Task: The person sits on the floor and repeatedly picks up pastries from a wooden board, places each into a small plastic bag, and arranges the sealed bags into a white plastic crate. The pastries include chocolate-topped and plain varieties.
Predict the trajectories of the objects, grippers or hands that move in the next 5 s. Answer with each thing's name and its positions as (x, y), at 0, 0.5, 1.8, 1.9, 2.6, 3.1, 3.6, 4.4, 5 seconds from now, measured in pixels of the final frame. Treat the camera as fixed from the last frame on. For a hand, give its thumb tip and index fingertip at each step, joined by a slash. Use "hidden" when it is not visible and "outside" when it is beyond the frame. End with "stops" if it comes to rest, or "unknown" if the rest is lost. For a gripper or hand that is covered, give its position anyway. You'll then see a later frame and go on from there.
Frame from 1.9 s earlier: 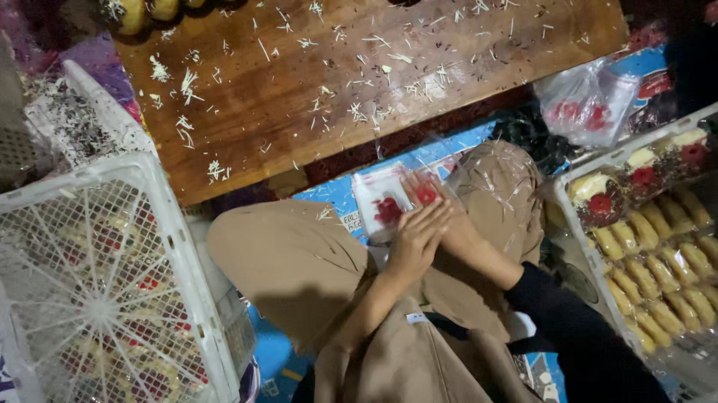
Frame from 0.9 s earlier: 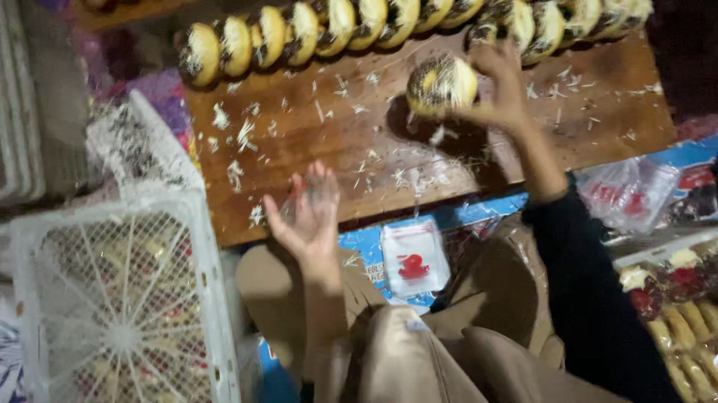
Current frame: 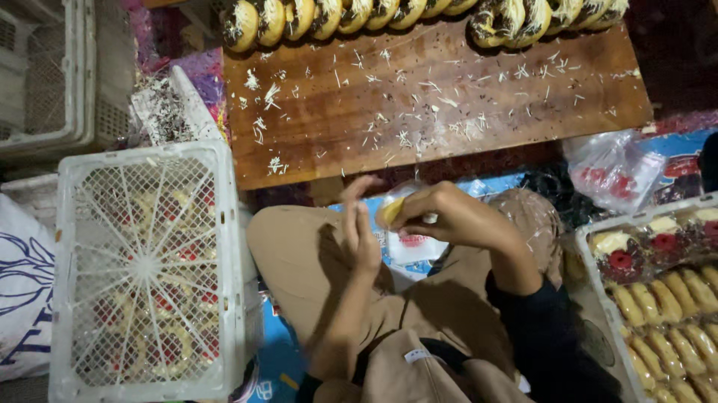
chocolate and cheese donut: (393, 210) (421, 210) (370, 190) stops
chocolate and cheese donut: (495, 22) (495, 22) (495, 22) (495, 22) (495, 22) (495, 22) (469, 41) (397, 180) (354, 177)
clear plastic bag with red logo: (392, 208) (422, 207) (370, 190) stops
clear plastic bag with red logo: hidden hidden hidden hidden (459, 201) (435, 135) (319, 132) (354, 176) (345, 178)
left hand: (370, 203)/(373, 184) (403, 242)/(401, 238) (353, 187)/(341, 190) (368, 191)/(359, 191) (454, 185)/(455, 180) (396, 130)/(416, 111) (284, 124)/(313, 105) (335, 183)/(358, 138) (356, 199)/(361, 151)
right hand: (407, 238)/(394, 225) (424, 247)/(423, 232) (487, 180)/(486, 182) (484, 180)/(487, 183) (479, 225)/(471, 208) (429, 212)/(420, 162) (464, 56)/outside (389, 209)/(438, 130) (399, 214)/(412, 153)

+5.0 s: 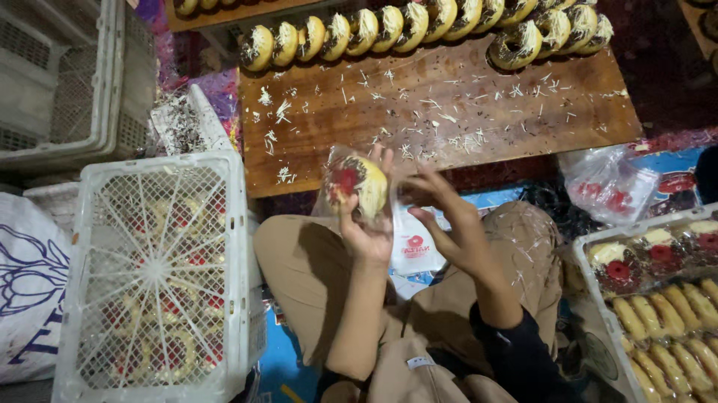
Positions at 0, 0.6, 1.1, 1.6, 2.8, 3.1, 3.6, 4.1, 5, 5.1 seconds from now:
chocolate and cheese donut: (370, 203) (370, 203) (370, 203) hidden (417, 216) (504, 247) (657, 317) hidden hidden hidden
chocolate and cheese donut: (358, 186) (440, 254) (395, 238) (339, 220) (489, 228) (527, 265) (676, 327) (649, 329) stops
clear plastic bag with red logo: (370, 203) (370, 203) (370, 203) hidden (419, 224) (503, 250) (657, 317) hidden hidden hidden
clear plastic bag with red logo: (350, 185) (439, 264) (396, 242) (339, 225) (483, 236) (525, 275) (677, 330) (650, 331) stops
clear plastic bag with red logo: hidden hidden hidden hidden hidden hidden hidden hidden (433, 239) (452, 237)
left hand: (360, 204)/(365, 160) (416, 242)/(406, 236) (391, 259)/(383, 250) (306, 212)/(307, 211) (403, 210)/(414, 201) (488, 227)/(509, 236) (479, 228)/(486, 231) (377, 235)/(380, 235) (434, 227)/(438, 232) (447, 233)/(449, 233)
right hand: (400, 219)/(413, 161) (452, 222)/(438, 184) (477, 197)/(469, 173) (372, 201)/(368, 203) (497, 243)/(505, 218) (563, 259)/(557, 250) (716, 334)/outside (517, 238)/(526, 230) (442, 254)/(438, 250) (446, 254)/(441, 245)

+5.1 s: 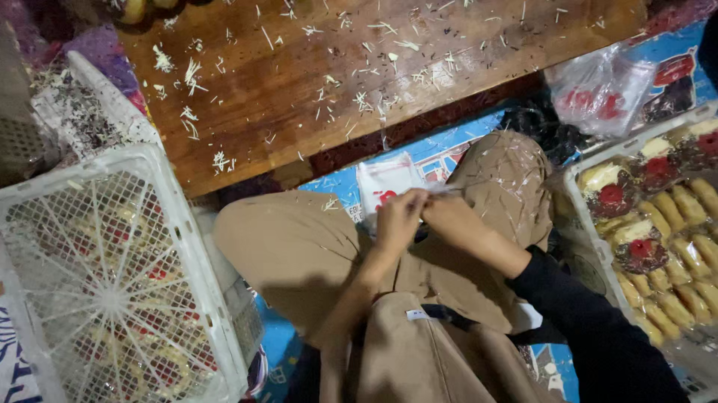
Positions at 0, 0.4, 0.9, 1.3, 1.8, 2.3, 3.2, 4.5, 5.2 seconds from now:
chocolate and cheese donut: outside outside outside outside (413, 6) (339, 164) (382, 228) (284, 235) (336, 170)
clear plastic bag with red logo: (432, 196) (497, 166) (526, 155) (324, 98) (259, 56) (286, 158) (346, 317) (278, 244) (336, 170)
left hand: (426, 196)/(428, 194) (389, 182)/(383, 180) (426, 186)/(386, 151) (297, 119)/(307, 114) (222, 113)/(259, 82) (278, 170)/(303, 126) (350, 226)/(318, 199) (267, 241)/(264, 242) (330, 169)/(317, 174)
right hand: (427, 213)/(421, 204) (468, 198)/(461, 165) (478, 189)/(473, 150) (425, 129)/(406, 103) (426, 33)/outside (350, 200)/(368, 119) (383, 240)/(373, 199) (336, 198)/(333, 204) (397, 189)/(391, 182)

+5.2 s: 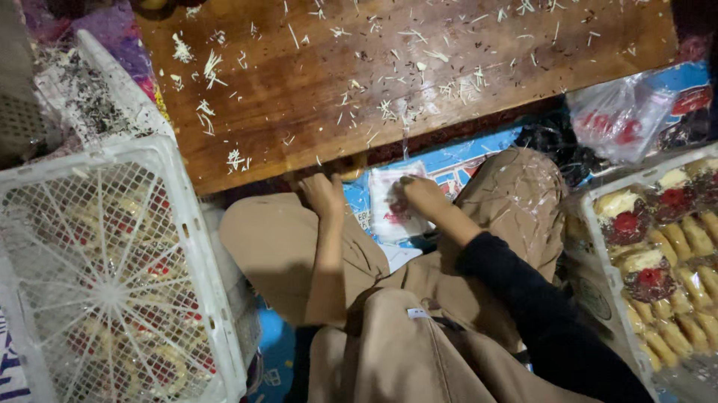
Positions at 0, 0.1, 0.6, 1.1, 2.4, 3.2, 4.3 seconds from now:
chocolate and cheese donut: outside outside outside outside (423, 199) (394, 245) (317, 266)
clear plastic bag with red logo: (397, 205) (398, 202) (465, 132) (341, 81) (405, 210) (393, 241) (318, 271)
left hand: (337, 171)/(324, 175) (366, 183)/(346, 175) (434, 137)/(427, 90) (380, 97)/(355, 80) (384, 219)/(364, 193) (388, 272)/(389, 267) (276, 249)/(275, 253)
right hand: (404, 195)/(399, 188) (410, 202)/(412, 197) (439, 185)/(439, 143) outside (420, 226)/(418, 182) (423, 264)/(417, 254) (318, 227)/(324, 232)

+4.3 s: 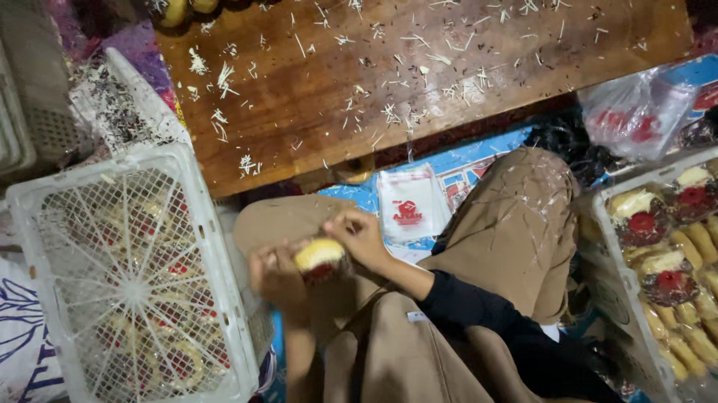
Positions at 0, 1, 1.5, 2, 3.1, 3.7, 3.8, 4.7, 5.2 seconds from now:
chocolate and cheese donut: outside outside outside outside (414, 266) (388, 231) (371, 242) (344, 261) (330, 271)
clear plastic bag with red logo: (407, 207) (410, 197) (524, 64) (359, 66) (416, 272) (391, 229) (374, 241) (344, 270) (329, 280)
left hand: (282, 242)/(281, 246) (384, 175)/(369, 162) (512, 119)/(484, 57) (317, 67)/(338, 56) (369, 214)/(378, 213) (392, 278)/(382, 274) (367, 279)/(365, 269) (304, 226)/(305, 229) (284, 237)/(286, 238)
right hand: (321, 221)/(327, 226) (419, 184)/(429, 177) (519, 111)/(542, 52) outside (412, 255)/(386, 215) (426, 255)/(423, 243) (462, 210)/(458, 191) (404, 223)/(392, 191) (441, 220)/(437, 197)

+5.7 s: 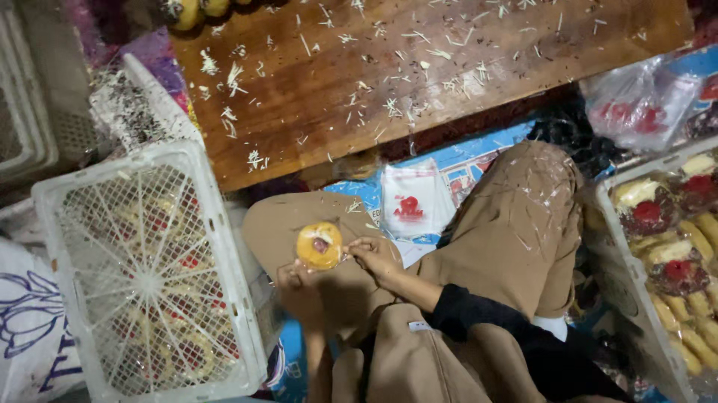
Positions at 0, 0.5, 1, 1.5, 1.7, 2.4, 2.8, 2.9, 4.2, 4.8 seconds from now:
chocolate and cheese donut: hidden hidden (377, 176) (520, 200) (563, 220) hidden hidden hidden hidden hidden
chocolate and cheese donut: (320, 245) (465, 208) (557, 220) (576, 222) (565, 211) outside outside outside outside hidden
clear plastic bag with red logo: hidden hidden (377, 176) (518, 205) (561, 226) hidden hidden hidden hidden hidden
clear plastic bag with red logo: (321, 247) (463, 210) (553, 224) (575, 228) (567, 213) outside outside outside outside hidden
clear plastic bag with red logo: (409, 205) (409, 205) (409, 205) (409, 205) (409, 205) (409, 205) (409, 205) (395, 198) (461, 142) (326, 106)
left hand: (296, 259)/(298, 263) (374, 175)/(358, 163) (390, 188)/(368, 155) (518, 201)/(515, 184) (565, 220)/(553, 183) (392, 190)/(370, 168) (403, 214)/(376, 191) (406, 214)/(377, 195) (488, 180)/(498, 161) (302, 80)/(311, 71)
right hand: (344, 247)/(344, 248) (475, 220)/(483, 191) (577, 235)/(609, 201) (645, 221)/(642, 205) (583, 224)/(611, 201) outside (416, 176)/(415, 169) (406, 177)/(405, 168) (472, 186)/(460, 162) outside

